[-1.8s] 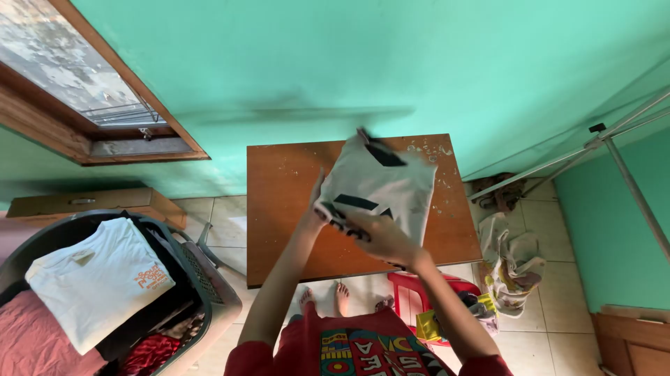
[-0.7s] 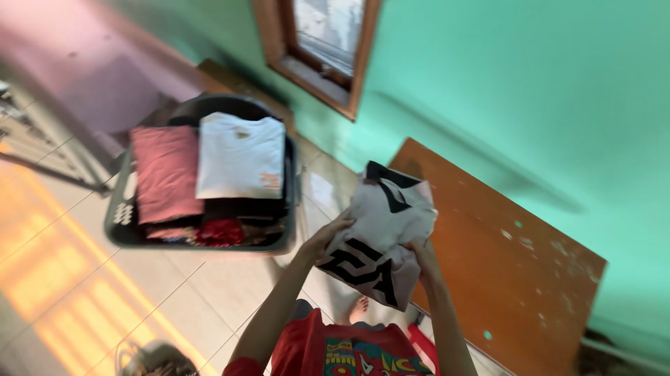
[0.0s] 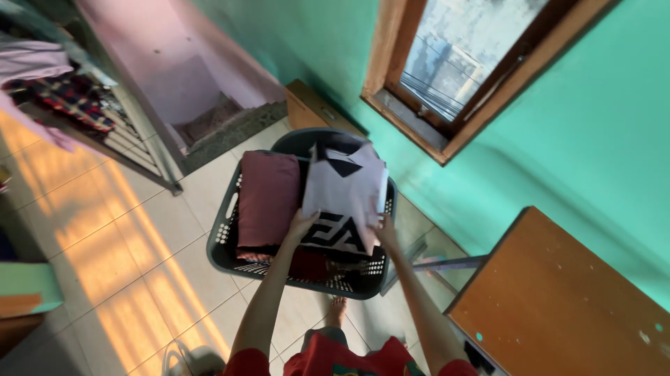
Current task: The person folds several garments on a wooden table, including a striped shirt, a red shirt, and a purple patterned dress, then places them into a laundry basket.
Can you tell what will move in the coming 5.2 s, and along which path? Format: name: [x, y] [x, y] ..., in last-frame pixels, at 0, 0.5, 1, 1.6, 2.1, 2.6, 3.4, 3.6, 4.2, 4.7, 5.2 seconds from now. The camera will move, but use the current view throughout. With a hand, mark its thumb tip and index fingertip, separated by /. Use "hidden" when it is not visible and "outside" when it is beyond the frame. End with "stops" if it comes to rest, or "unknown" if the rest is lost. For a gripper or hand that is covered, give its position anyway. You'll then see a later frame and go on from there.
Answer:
white jersey with black logo: [343, 198] [351, 187] [450, 277] stops
black and gray striped shirt: hidden hidden outside outside outside outside outside outside outside [597, 299] [538, 280]
left hand: [323, 209]/[317, 202] [370, 215]/[367, 191] outside outside outside outside outside outside outside [624, 273]/[633, 274] [570, 291]/[575, 288]
right hand: [367, 219]/[378, 205] [379, 217]/[388, 203] outside outside outside outside outside outside outside outside [606, 343]/[622, 338]

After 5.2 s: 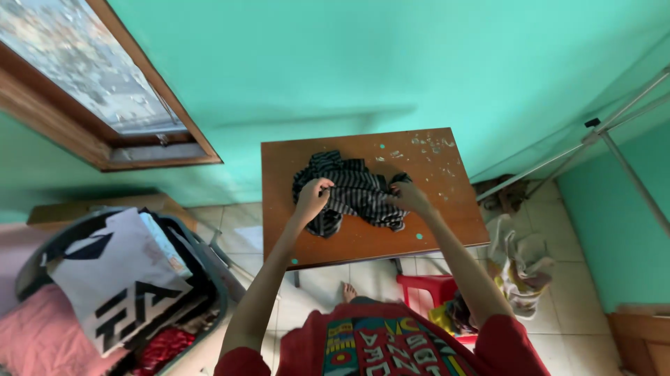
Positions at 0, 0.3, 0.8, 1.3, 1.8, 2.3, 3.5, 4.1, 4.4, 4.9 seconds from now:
black and gray striped shirt: [348, 194] [343, 200] [349, 200] [313, 191] [304, 203] [338, 198] [342, 197] [388, 152] [386, 148] [359, 180]
left hand: [329, 190]/[330, 186] [350, 191]/[350, 195] [357, 182]/[359, 179] [246, 146]/[254, 136] [225, 177]/[229, 166] [269, 164]/[267, 158] [342, 208]/[343, 191] [340, 164]/[347, 147] [357, 154]/[358, 132] [344, 173]/[339, 162]
right hand: [385, 197]/[393, 185] [376, 193]/[376, 194] [388, 173]/[382, 165] [392, 195]/[396, 178] [322, 205]/[320, 195] [398, 156]/[395, 148] [367, 207]/[368, 202] [461, 93]/[460, 97] [435, 95]/[435, 66] [391, 152]/[387, 148]

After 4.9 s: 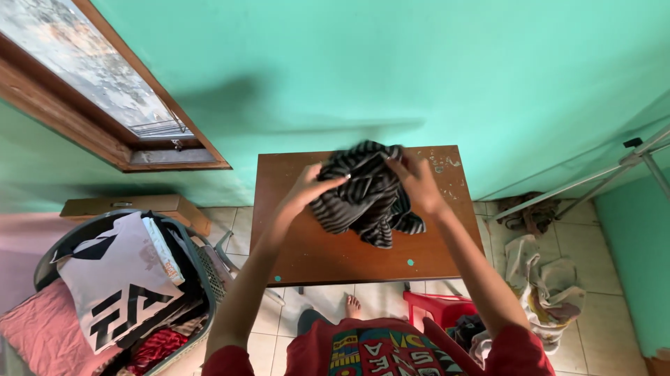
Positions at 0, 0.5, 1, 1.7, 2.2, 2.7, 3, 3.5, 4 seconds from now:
left hand: [344, 182]/[341, 171] [348, 180]/[344, 147] [354, 197]/[347, 160] [361, 172]/[369, 193] [370, 192]/[357, 193] [347, 196]/[356, 193] [356, 200]/[357, 199] [348, 208]/[351, 198] [343, 199]/[342, 201]
right hand: [390, 162]/[387, 158] [358, 198]/[351, 191] [369, 207]/[369, 203] [403, 175]/[397, 171] [393, 187]/[387, 188] [394, 193]/[392, 198] [369, 204]/[378, 203] [398, 203]/[388, 201] [400, 201]/[394, 191]

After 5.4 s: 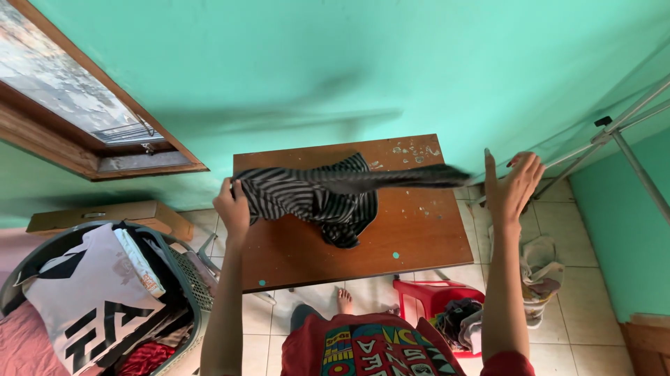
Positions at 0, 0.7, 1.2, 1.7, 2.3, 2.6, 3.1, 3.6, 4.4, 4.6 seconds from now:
black and gray striped shirt: [330, 194] [350, 209] [353, 207] [352, 213] [352, 215] [347, 216] [356, 213] [362, 212] [354, 213] [364, 212]
left hand: [238, 181]/[237, 182] [342, 194]/[328, 179] [288, 185]/[289, 186] [367, 192]/[358, 201] [348, 189]/[348, 198] [343, 189]/[337, 199] [370, 198]/[354, 205] [348, 188]/[363, 192] [354, 189]/[358, 186] [352, 205]/[346, 182]
right hand: [493, 155]/[514, 161] [375, 167]/[367, 172] [420, 150]/[424, 165] [380, 213]/[378, 204] [370, 221]/[374, 202] [367, 209]/[369, 203] [389, 169]/[389, 170] [382, 173]/[374, 177] [368, 221]/[367, 203] [390, 204]/[385, 198]

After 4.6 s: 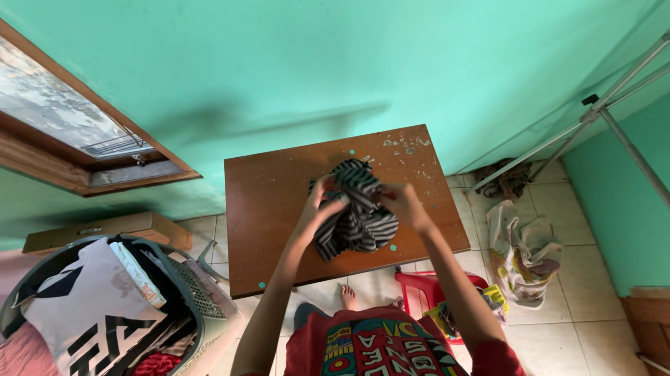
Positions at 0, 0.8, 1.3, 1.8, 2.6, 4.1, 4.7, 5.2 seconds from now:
left hand: [341, 202]/[333, 180] [348, 191]/[348, 196] [350, 203]/[348, 210] [338, 187]/[341, 189] [334, 190]/[332, 193] [362, 217]/[359, 199] [369, 208]/[365, 201] [345, 196]/[348, 193]
right hand: [379, 198]/[374, 192] [384, 184]/[372, 181] [409, 168]/[399, 165] [377, 179]/[368, 176] [389, 181]/[380, 183] [405, 180]/[395, 184] [398, 186]/[389, 189] [397, 192]/[394, 199]

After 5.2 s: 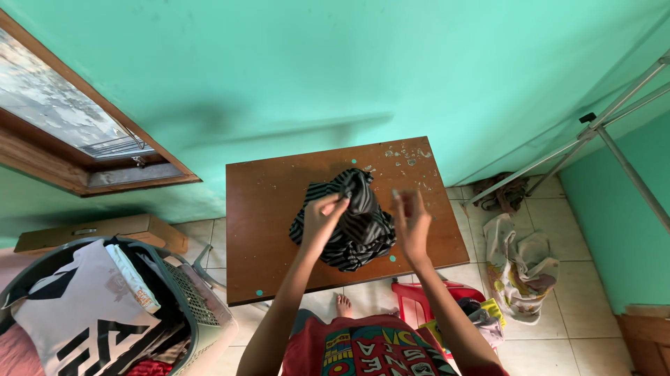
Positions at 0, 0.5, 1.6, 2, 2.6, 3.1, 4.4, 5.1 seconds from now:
black and gray striped shirt: [347, 219] [348, 218] [348, 222] [346, 201] [346, 221] [357, 216] [356, 105] [474, 128]
left hand: [347, 201]/[350, 198] [343, 206]/[348, 207] [320, 210]/[320, 197] [267, 177]/[268, 168] [306, 237]/[305, 226] [301, 232]/[297, 223] [222, 35]/[239, 36] [360, 108]/[352, 103]
right hand: [399, 198]/[396, 205] [403, 198]/[393, 201] [366, 228]/[374, 215] [411, 193]/[409, 186] [369, 244]/[373, 233] [406, 224]/[407, 221] [523, 20]/[524, 27] [649, 45]/[640, 54]

